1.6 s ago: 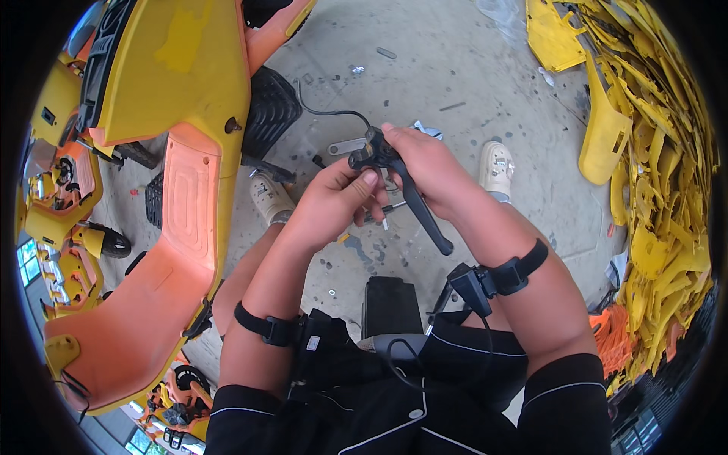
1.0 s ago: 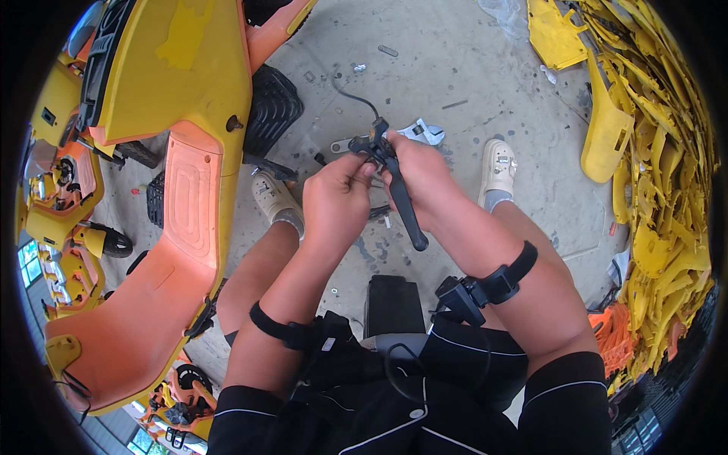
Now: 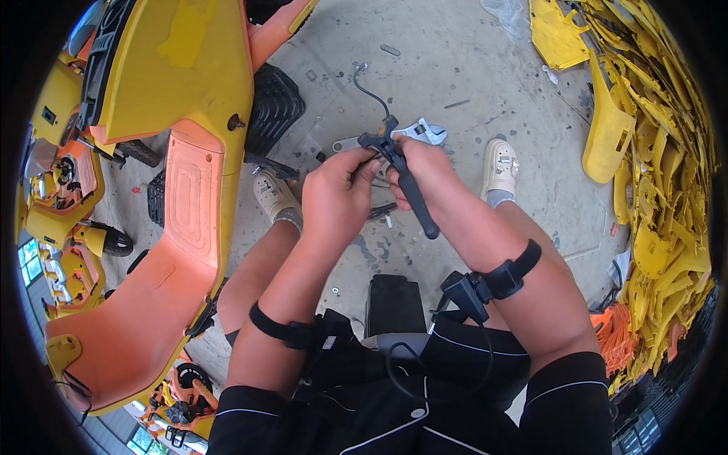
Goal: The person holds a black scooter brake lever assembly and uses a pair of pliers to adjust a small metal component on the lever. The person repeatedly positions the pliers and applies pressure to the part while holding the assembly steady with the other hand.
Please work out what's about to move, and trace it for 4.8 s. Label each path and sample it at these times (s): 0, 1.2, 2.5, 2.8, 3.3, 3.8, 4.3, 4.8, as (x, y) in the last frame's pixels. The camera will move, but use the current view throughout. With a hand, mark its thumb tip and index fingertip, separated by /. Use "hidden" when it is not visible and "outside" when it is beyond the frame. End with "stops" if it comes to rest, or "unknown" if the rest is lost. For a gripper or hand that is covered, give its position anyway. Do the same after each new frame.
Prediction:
left hand: (373, 162)/(371, 154) (376, 178)/(387, 185) (379, 168)/(373, 162) (387, 177)/(378, 161) (384, 166)/(381, 162) (386, 162)/(389, 162) (373, 169)/(380, 151) (377, 175)/(386, 164)
right hand: (400, 137)/(389, 158) (392, 133)/(384, 154) (400, 139)/(395, 164) (407, 129)/(400, 153) (405, 128)/(397, 152) (402, 127)/(392, 149) (407, 124)/(400, 147) (402, 130)/(399, 152)

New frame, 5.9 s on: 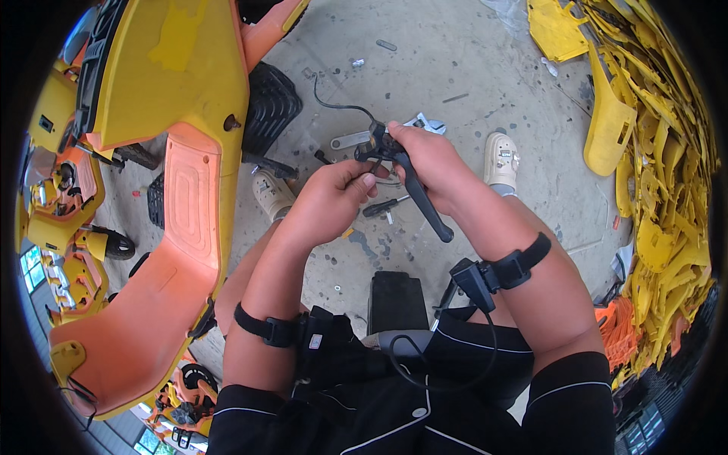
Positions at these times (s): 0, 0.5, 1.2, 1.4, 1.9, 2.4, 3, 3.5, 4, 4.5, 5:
left hand: (372, 180)/(382, 177) (365, 170)/(364, 160) (374, 179)/(377, 180) (368, 170)/(361, 161) (378, 184)/(388, 196) (374, 172)/(378, 167) (369, 166)/(366, 156) (376, 173)/(386, 171) (365, 167)/(363, 154) (383, 180)/(398, 187) (370, 165)/(371, 155)
right hand: (394, 125)/(391, 148) (395, 135)/(390, 159) (388, 125)/(383, 155) (398, 136)/(392, 161) (387, 133)/(384, 159) (400, 125)/(390, 153) (394, 133)/(388, 162) (392, 123)/(387, 149) (395, 133)/(385, 158) (389, 123)/(389, 151) (400, 136)/(390, 163)

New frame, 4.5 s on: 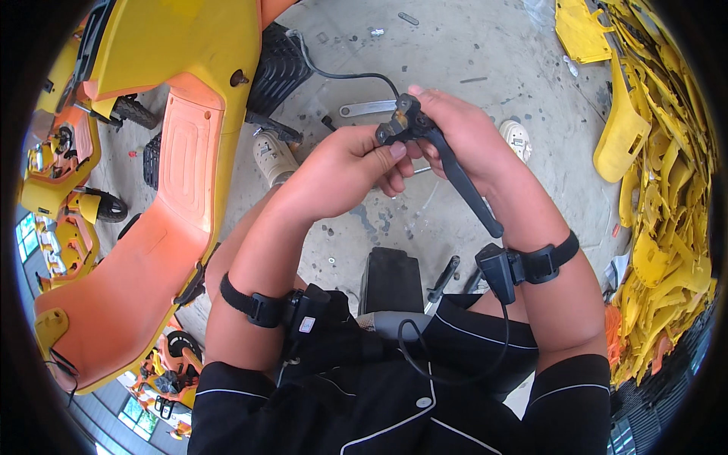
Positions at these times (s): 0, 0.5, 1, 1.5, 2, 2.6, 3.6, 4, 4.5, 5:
black brake lever assembly with cable: (422, 127) (414, 121) (419, 125) (418, 119) (387, 110) (310, 70) (313, 98) (331, 102) (331, 78) (286, 89)
silver adjustable wrench: (404, 106) (404, 106) (404, 106) (404, 106) (404, 106) (404, 106) (406, 117) (407, 120) (469, 108) (401, 163)
small metal hex key: (391, 126) (396, 126) (382, 142) (385, 135) hidden hidden hidden hidden hidden hidden
left hand: (403, 146)/(417, 155) (389, 129)/(391, 119) (401, 145)/(402, 144) (406, 137)/(397, 128) (391, 115)/(376, 95) (306, 55)/(294, 48) (317, 100)/(300, 84) (339, 101)/(319, 86) (319, 62)/(330, 48) (252, 86)/(279, 43)
right hand: (416, 86)/(412, 116) (422, 104)/(409, 130) (430, 99)/(416, 126) (427, 98)/(419, 128) (394, 91)/(382, 112) (423, 103)/(419, 112) (396, 105)/(398, 121) (402, 106)/(400, 118) (456, 103)/(460, 111) (411, 140)/(388, 168)

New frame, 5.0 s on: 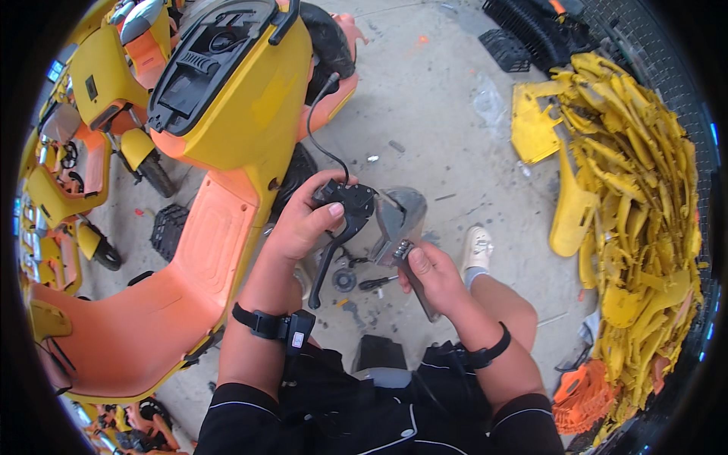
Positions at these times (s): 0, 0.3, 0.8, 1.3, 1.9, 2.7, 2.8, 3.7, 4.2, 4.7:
black brake lever assembly with cable: (350, 213) (340, 233) (340, 229) (342, 233) (346, 234) (352, 235) (351, 238) (358, 249) (354, 247) (345, 229)
silver adjustable wrench: (409, 259) (400, 269) (395, 269) (399, 271) (399, 269) (404, 267) (405, 270) (408, 272) (406, 271) (405, 279)
left hand: (338, 209)/(343, 181) (334, 236)/(337, 200) (331, 245)/(337, 203) (335, 255)/(336, 212) (340, 258)/(341, 217) (345, 254)/(352, 210) (344, 255)/(352, 212) (331, 271)/(353, 263) (337, 265)/(351, 265) (331, 247)/(346, 235)
right hand: (416, 247)/(399, 264) (394, 265)/(396, 287) (393, 272)/(399, 289) (390, 282)/(402, 290) (389, 280)/(399, 287) (396, 280)/(407, 292) (399, 283)/(401, 287) (408, 284)/(407, 290) (406, 282)/(404, 288) (401, 276)/(401, 298)

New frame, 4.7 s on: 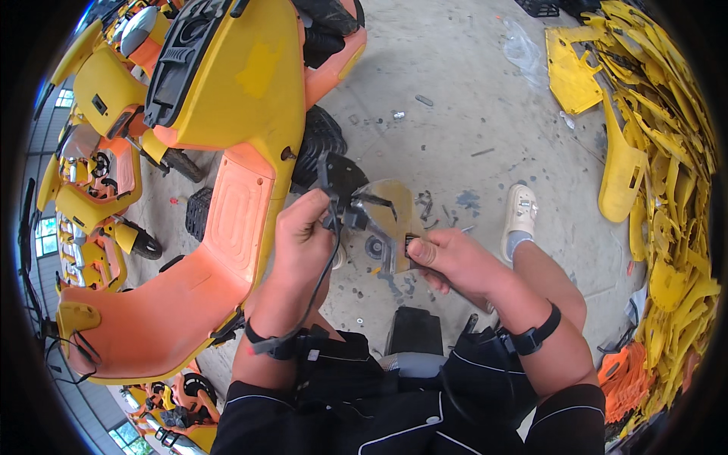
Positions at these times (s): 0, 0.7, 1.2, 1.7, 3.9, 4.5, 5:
black brake lever assembly with cable: (344, 191) (365, 218) (359, 204) (359, 226) (368, 220) (367, 198) (361, 218)
silver adjustable wrench: (415, 247) (430, 242) (420, 244) (434, 241) (432, 245) (421, 266) (429, 242)
left hand: (330, 213)/(344, 198) (351, 236)/(375, 218) (332, 222)/(354, 202) (352, 241)/(364, 240) (344, 240)/(367, 229) (332, 229)/(349, 206) (351, 235)/(367, 225)
right hand: (407, 244)/(415, 269) (426, 256)/(426, 256) (417, 256)/(413, 262) (433, 257)/(434, 252) (430, 256)/(435, 263) (423, 256)/(407, 274) (430, 251)/(428, 257)

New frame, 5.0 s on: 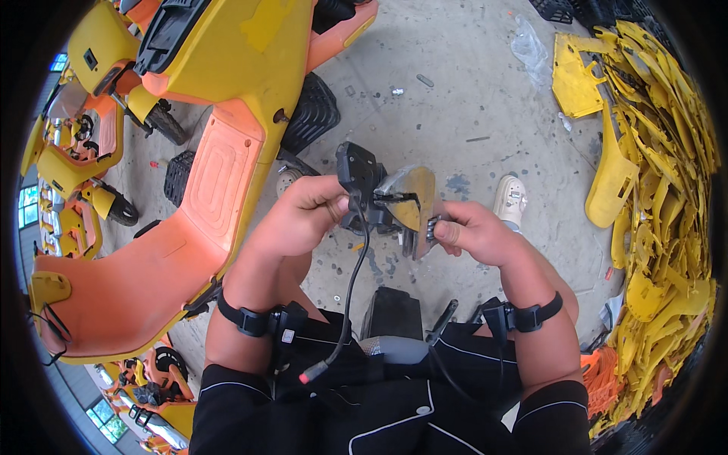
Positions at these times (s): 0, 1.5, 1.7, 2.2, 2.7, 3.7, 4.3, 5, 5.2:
black brake lever assembly with cable: (361, 185) (367, 163) (364, 170) (364, 178) (366, 186) (366, 198) (368, 198) (374, 184) (378, 167)
silver adjustable wrench: (430, 218) (432, 215) (436, 214) (438, 218) (440, 219) (438, 231) (434, 235) (432, 233) (426, 237)
left hand: (348, 202)/(367, 193) (344, 185)/(361, 177) (351, 185)/(366, 185) (329, 205)/(373, 183) (352, 203)/(376, 194) (359, 224)/(383, 211) (357, 217)/(380, 215) (343, 212)/(365, 202) (340, 194)/(362, 175)
right hand: (432, 227)/(425, 234) (434, 220)/(425, 236) (438, 225)/(436, 236) (433, 232)/(431, 234) (441, 237)/(443, 227) (440, 247)/(440, 241) (433, 253)/(430, 247) (434, 237)/(430, 254) (432, 225)/(421, 253)

